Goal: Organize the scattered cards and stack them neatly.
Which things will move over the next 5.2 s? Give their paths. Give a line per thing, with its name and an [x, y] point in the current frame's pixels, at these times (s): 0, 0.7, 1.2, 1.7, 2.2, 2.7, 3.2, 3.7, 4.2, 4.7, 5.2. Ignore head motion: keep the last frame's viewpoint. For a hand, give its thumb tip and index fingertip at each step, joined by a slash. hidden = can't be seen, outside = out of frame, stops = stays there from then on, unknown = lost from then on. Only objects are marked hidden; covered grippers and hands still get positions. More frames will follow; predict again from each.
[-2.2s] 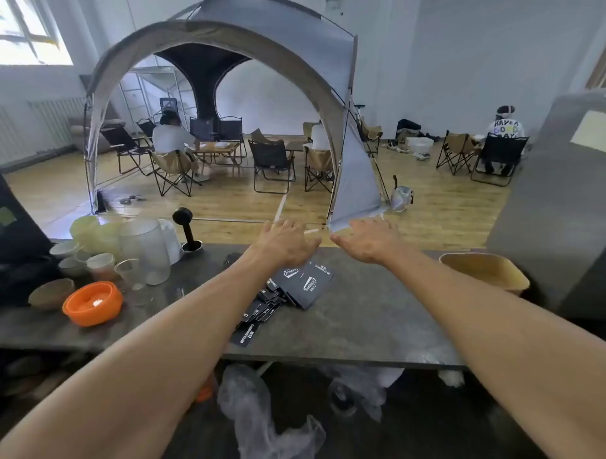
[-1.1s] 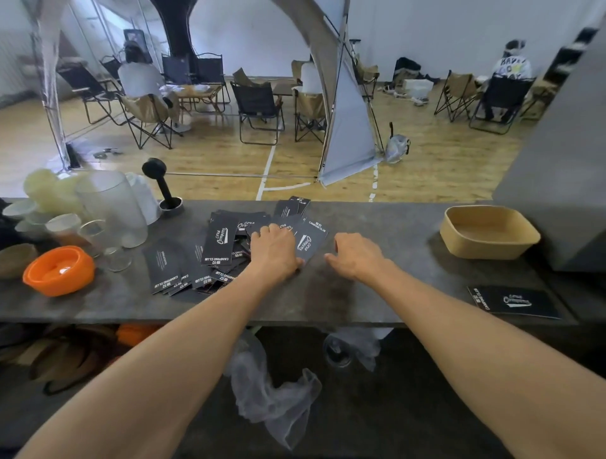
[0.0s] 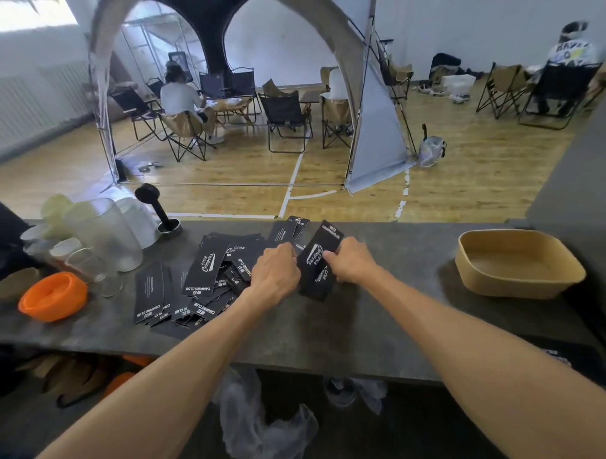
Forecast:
stack of black cards: [320, 257] [369, 255] [366, 250] [351, 260] [352, 261] [355, 260] [354, 260] [357, 259] [352, 260] [351, 260] [346, 257]
black printed card: hidden hidden hidden [288, 272] [292, 269] [296, 266] [285, 260] [330, 266] [350, 264] hidden hidden
left hand: [288, 258]/[294, 261] [319, 267]/[323, 237] [335, 248]/[338, 245] [342, 259]/[336, 236] [324, 262]/[336, 239] [323, 247]/[331, 247] [301, 228]/[304, 228] [311, 238]/[313, 226] [328, 268]/[326, 238] [335, 282]/[337, 244] [295, 262]/[305, 240]
right hand: [320, 253]/[333, 262] [381, 256]/[374, 250] [377, 252]/[379, 252] [365, 262]/[362, 257] [364, 261]/[372, 255] [363, 259]/[371, 254] [363, 259]/[372, 255] [345, 258]/[372, 262] [355, 268]/[370, 258] [364, 258]/[363, 246] [358, 257]/[363, 248]

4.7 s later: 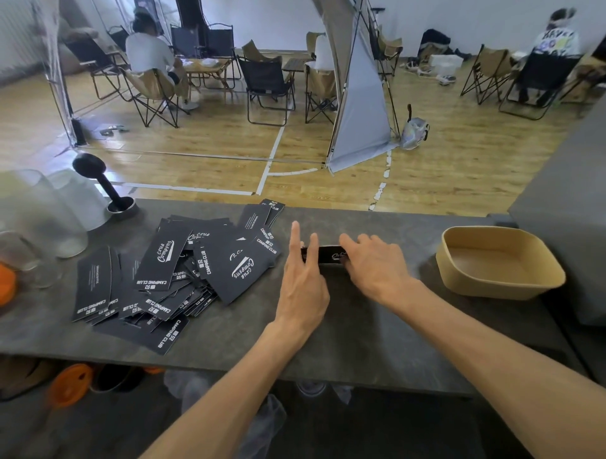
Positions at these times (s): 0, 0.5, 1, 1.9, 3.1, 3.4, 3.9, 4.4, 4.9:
black printed card: [241, 267] [251, 263] [261, 259] hidden hidden hidden hidden hidden hidden
black printed card: hidden hidden hidden [239, 257] [252, 234] [310, 256] hidden hidden hidden
black printed card: hidden hidden hidden hidden hidden [230, 248] [230, 248] [261, 241] [247, 236]
left hand: [310, 277]/[313, 236] [266, 254]/[278, 229] [260, 221]/[264, 219] [305, 261]/[304, 228] [245, 234]/[251, 232] [301, 254]/[298, 251] [313, 258]/[320, 232] [258, 242]/[261, 223] [245, 256]/[234, 217]
right hand: [342, 252]/[342, 239] [335, 251]/[342, 241] [331, 248]/[342, 246] [338, 249]/[340, 244] [336, 251]/[339, 244] [323, 260]/[338, 248] [334, 253]/[339, 247] [330, 256]/[338, 251] [334, 253]/[340, 245]

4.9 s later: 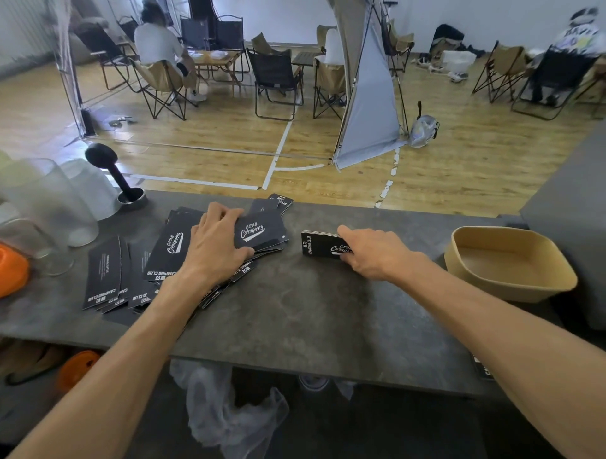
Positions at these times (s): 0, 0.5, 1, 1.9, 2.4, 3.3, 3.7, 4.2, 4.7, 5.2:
stack of black cards: [327, 245] [328, 247] [335, 245] [317, 249] [327, 244] [314, 249] stops
black printed card: [257, 230] [312, 246] hidden hidden hidden hidden hidden hidden hidden hidden
black printed card: hidden [244, 240] [244, 240] [267, 224] [297, 241] hidden hidden hidden hidden hidden
black printed card: hidden hidden hidden hidden hidden [244, 240] [254, 239] [250, 237] [285, 250] [303, 250]
left hand: [253, 249]/[243, 211] [293, 250]/[303, 224] [316, 248]/[326, 235] [276, 231]/[258, 206] [276, 226]/[272, 226] [289, 254]/[289, 258] [252, 251]/[243, 224] [249, 253]/[238, 222] [276, 259]/[276, 237] [289, 252]/[290, 236]
right hand: [341, 250]/[348, 242] [332, 260]/[342, 247] [334, 246]/[333, 238] [330, 247]/[339, 242] [327, 236]/[339, 247] [324, 248]/[336, 244] [325, 249]/[335, 243] [325, 249]/[336, 244] [330, 255]/[336, 246] [323, 251]/[333, 246]

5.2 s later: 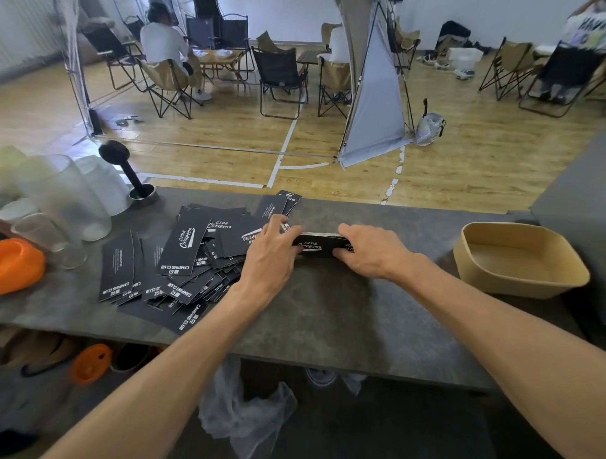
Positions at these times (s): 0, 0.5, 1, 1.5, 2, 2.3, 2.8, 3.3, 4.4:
black printed card: [246, 236] [246, 236] [274, 228] [298, 232] [325, 243] hidden hidden hidden hidden
black printed card: hidden hidden hidden hidden [249, 235] [249, 235] [273, 230] [288, 251] hidden
left hand: [298, 247]/[299, 232] [323, 236]/[325, 232] [278, 238]/[269, 209] [292, 210]/[273, 222] [302, 244]/[302, 235] [298, 235]/[301, 234] [271, 239]/[263, 211] [305, 235]/[298, 207] [313, 228]/[300, 240]

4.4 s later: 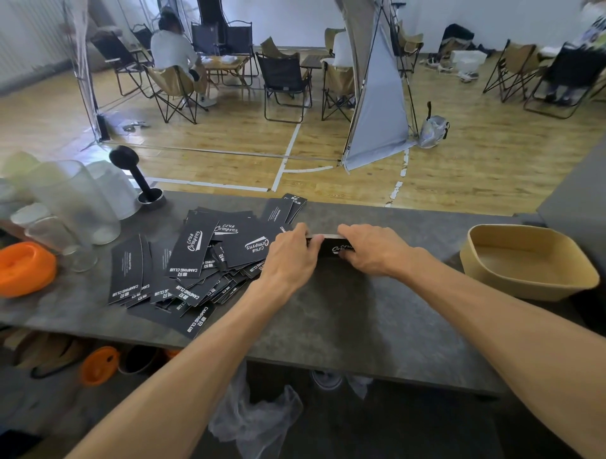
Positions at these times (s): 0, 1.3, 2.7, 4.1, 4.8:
black printed card: [254, 244] [289, 241] hidden hidden hidden
black printed card: hidden hidden [250, 245] [278, 230] [305, 256]
left hand: [320, 231]/[306, 243] [303, 224]/[291, 202] [308, 255]/[305, 233] [288, 243]/[275, 201] [280, 251]/[264, 265]
right hand: [339, 248]/[345, 241] [336, 253]/[345, 242] [335, 257]/[345, 246] [327, 256]/[340, 234] [338, 268]/[345, 245]

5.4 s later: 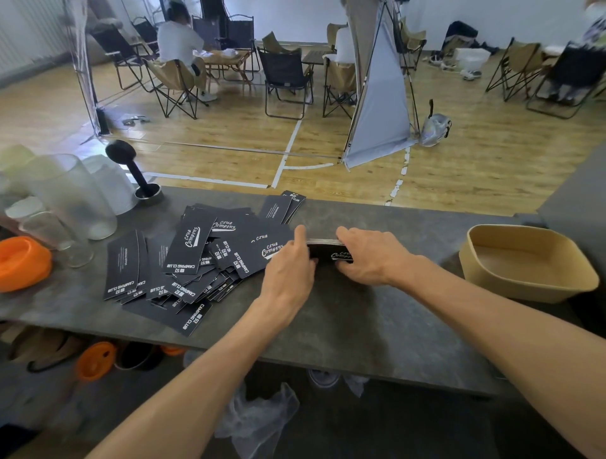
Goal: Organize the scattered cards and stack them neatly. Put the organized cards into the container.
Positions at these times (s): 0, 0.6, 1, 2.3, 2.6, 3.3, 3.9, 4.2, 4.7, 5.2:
stack of black cards: [329, 251] [324, 251] [325, 251] [339, 256] [371, 263] [557, 334] [556, 368] [553, 367] [553, 338] [551, 340]
black printed card: [264, 250] [275, 247] [271, 225] hidden hidden hidden hidden hidden hidden hidden
left hand: [313, 255]/[303, 232] [275, 254]/[258, 233] [255, 233]/[261, 227] [317, 276]/[331, 245] [348, 285]/[369, 243] [536, 358]/[544, 296] [541, 389]/[541, 344] [536, 394]/[527, 346] [532, 354]/[534, 317] [534, 345]/[531, 324]
right hand: [335, 260]/[343, 245] [332, 253]/[345, 242] [332, 254]/[345, 242] [338, 261]/[347, 250] [367, 271]/[366, 254] [564, 346]/[575, 305] [576, 400]/[579, 359] [581, 412]/[571, 350] [565, 358]/[573, 322] [562, 357]/[565, 324]

